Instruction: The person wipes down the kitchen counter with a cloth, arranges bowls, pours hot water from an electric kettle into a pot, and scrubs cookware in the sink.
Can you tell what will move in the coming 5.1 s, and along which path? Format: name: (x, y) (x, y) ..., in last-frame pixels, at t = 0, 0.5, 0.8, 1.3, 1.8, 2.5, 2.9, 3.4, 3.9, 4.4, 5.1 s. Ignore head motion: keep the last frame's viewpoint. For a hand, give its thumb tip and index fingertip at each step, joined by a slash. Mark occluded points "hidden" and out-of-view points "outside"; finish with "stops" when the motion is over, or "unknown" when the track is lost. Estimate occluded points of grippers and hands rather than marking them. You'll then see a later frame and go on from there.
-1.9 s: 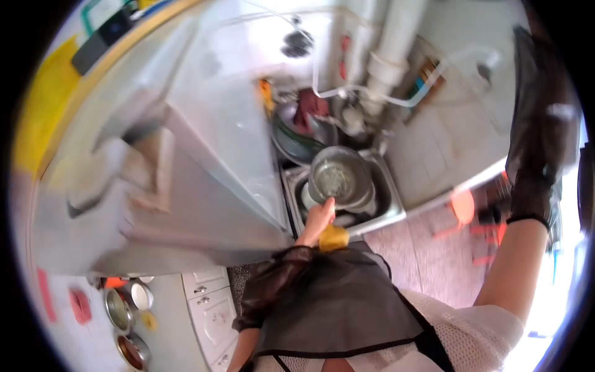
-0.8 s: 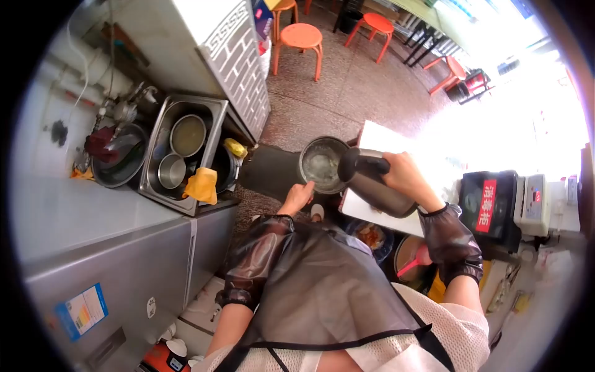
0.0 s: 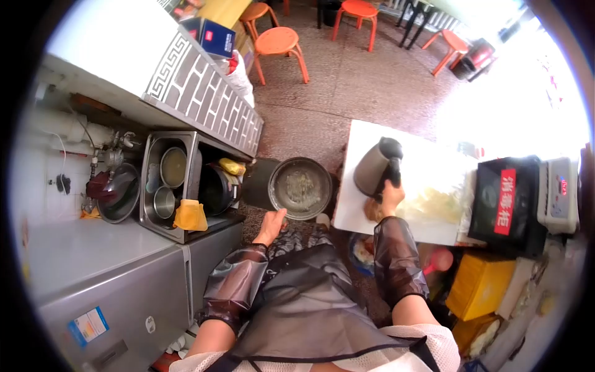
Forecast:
pale green electric pot with steel interior: (300, 188) (292, 190) (291, 191) (265, 191) (220, 192) (279, 186) (313, 173) (322, 179) (322, 181) (296, 183) (141, 211)
steel electric kettle with black handle: (378, 167) (373, 172) (373, 172) (373, 172) (373, 172) (373, 171) (364, 172) (359, 195) (368, 192) (375, 169) hidden
left hand: (282, 207)/(284, 223) (276, 209)/(280, 224) (282, 211)/(285, 226) (259, 209)/(269, 223) (210, 205)/(213, 211) (271, 202)/(276, 216) (307, 187)/(308, 201) (316, 193)/(316, 209) (317, 195)/(316, 211) (283, 199)/(286, 220) (147, 229)/(163, 240)
right hand: (388, 180)/(390, 179) (370, 192)/(376, 188) (301, 193)/(303, 183) (265, 196)/(255, 184) (305, 222)/(299, 213) (373, 189)/(387, 188) (377, 177)/(379, 173) (355, 186)/(359, 183) (369, 185)/(370, 182) (382, 183)/(386, 177) (133, 172)/(131, 170)

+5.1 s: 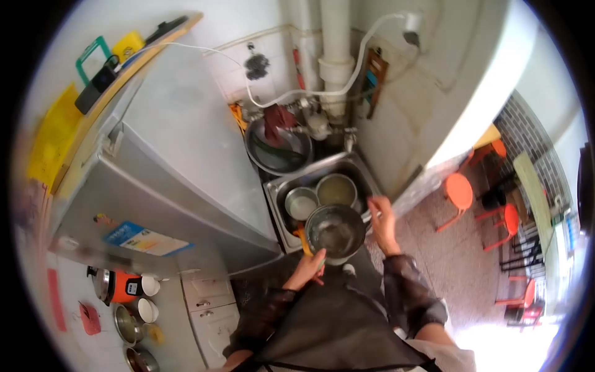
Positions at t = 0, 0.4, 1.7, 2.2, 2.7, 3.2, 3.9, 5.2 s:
pale green electric pot with steel interior: (335, 232) (307, 204) (306, 195) (332, 206) (334, 206) (330, 204) (336, 202) (336, 203)
steel wool scrubber: (257, 66) (257, 66) (305, 193) (326, 214) (332, 218) (332, 208) (328, 198) (340, 215)
left hand: (324, 250)/(323, 270) (306, 224)/(315, 243) (319, 211)/(320, 227) (329, 214)/(329, 237) (321, 215)/(323, 236) (321, 214)/(323, 235) (323, 211)/(326, 232) (324, 211)/(328, 232)
right hand: (371, 208)/(372, 205) (263, 80)/(257, 74) (312, 190)/(295, 180) (333, 213)/(327, 210) (340, 213)/(336, 213) (336, 200)/(334, 195) (340, 199)/(337, 198) (352, 211)/(349, 211)

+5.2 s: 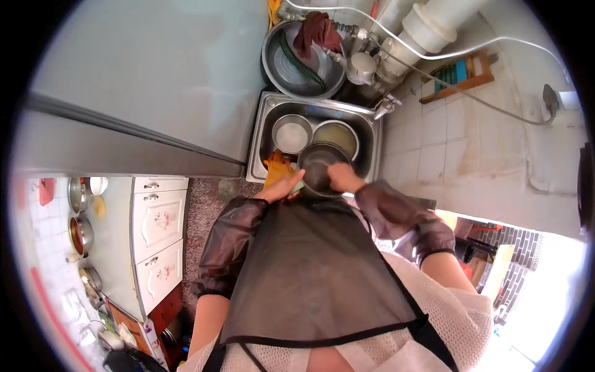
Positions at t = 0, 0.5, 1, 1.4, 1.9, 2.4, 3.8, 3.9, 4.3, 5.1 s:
pale green electric pot with steel interior: (323, 169) (321, 166) (325, 169) (325, 165) (339, 171) (310, 163) (273, 172) (278, 171) (290, 159) (308, 152)
steel wool scrubber: (323, 175) (322, 166) (309, 153) (313, 177) (364, 135) hidden (327, 122) (339, 148) (342, 144) outside
left hand: (304, 170)/(295, 194) (303, 168)/(293, 193) (302, 164)/(297, 191) (303, 165)/(295, 191) (312, 173)/(307, 191) (283, 179)/(284, 196) (257, 193)/(260, 216) (262, 192)/(263, 215) (273, 183)/(268, 201) (282, 171)/(275, 187)
right hand: (336, 183)/(333, 179) (326, 167)/(324, 163) (318, 155)/(312, 148) (322, 184)/(314, 182) (360, 135)/(363, 127) (354, 155)/(353, 148) (330, 126)/(330, 123) (342, 145)/(344, 141) (349, 136)/(350, 132) (338, 41)/(343, 26)

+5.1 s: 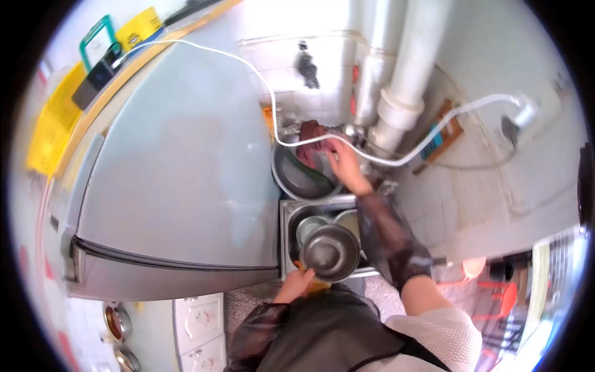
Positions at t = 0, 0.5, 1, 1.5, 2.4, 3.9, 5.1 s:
pale green electric pot with steel interior: (330, 252) (373, 324) (385, 358) (384, 368) outside (368, 300) (346, 251)
left hand: (312, 272)/(308, 285) (355, 322)/(343, 325) (373, 356)/(361, 356) (374, 365)/(366, 360) outside (343, 310)/(336, 314) (320, 256)/(323, 268)
right hand: (331, 154)/(332, 139) outside outside outside outside (350, 301)/(352, 299) (334, 255)/(340, 242)

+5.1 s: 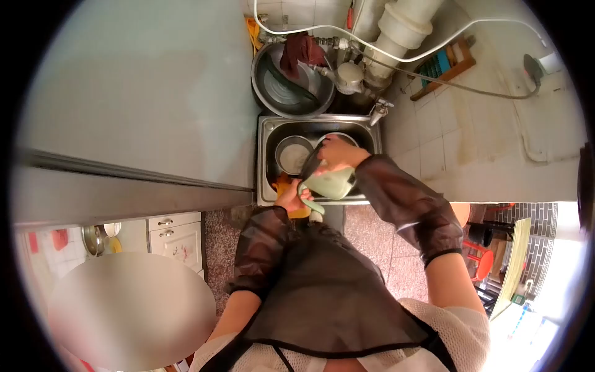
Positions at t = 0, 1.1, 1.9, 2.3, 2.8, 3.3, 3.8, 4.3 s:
pale green electric pot with steel interior: (330, 173) (348, 258) (352, 314) (347, 326) (348, 331) (359, 328) (371, 307) (341, 209)
steel electric kettle with black handle: hidden (359, 352) (359, 350) (352, 362) (354, 364) (356, 344) (352, 339) (352, 339)
left hand: (300, 177)/(303, 190) (333, 250)/(323, 251) (348, 309)/(346, 300) (345, 320)/(345, 310) (346, 325)/(345, 316) (351, 321)/(352, 312) (352, 305)/(358, 293) (316, 217)/(312, 209)
right hand: (317, 174)/(324, 162) (366, 322)/(375, 325) (355, 354)/(356, 353) (354, 356)/(356, 356) (357, 362)/(361, 360) (349, 357)/(352, 356) (370, 346)/(374, 345) (316, 221)/(317, 219)

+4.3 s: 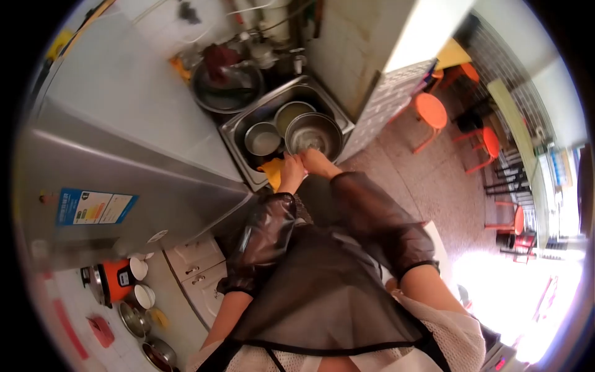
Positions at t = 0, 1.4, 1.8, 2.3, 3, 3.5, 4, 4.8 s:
pale green electric pot with steel interior: (313, 139) (286, 135) (266, 118) (277, 124) (253, 130) (371, 176) (410, 243) (417, 267)
left hand: (298, 155)/(292, 155) (264, 134)/(268, 142) (257, 132)/(246, 130) (265, 146)/(268, 146) (264, 157)/(275, 148) (358, 198)/(364, 191) (398, 252)/(400, 253) (401, 275)/(405, 278)
right hand: (302, 162)/(303, 163) (273, 138)/(271, 139) (266, 138)/(265, 141) (260, 84)/(255, 78) (339, 175)/(343, 169) (382, 302)/(388, 301) (385, 302)/(389, 299) (405, 288)/(409, 285)

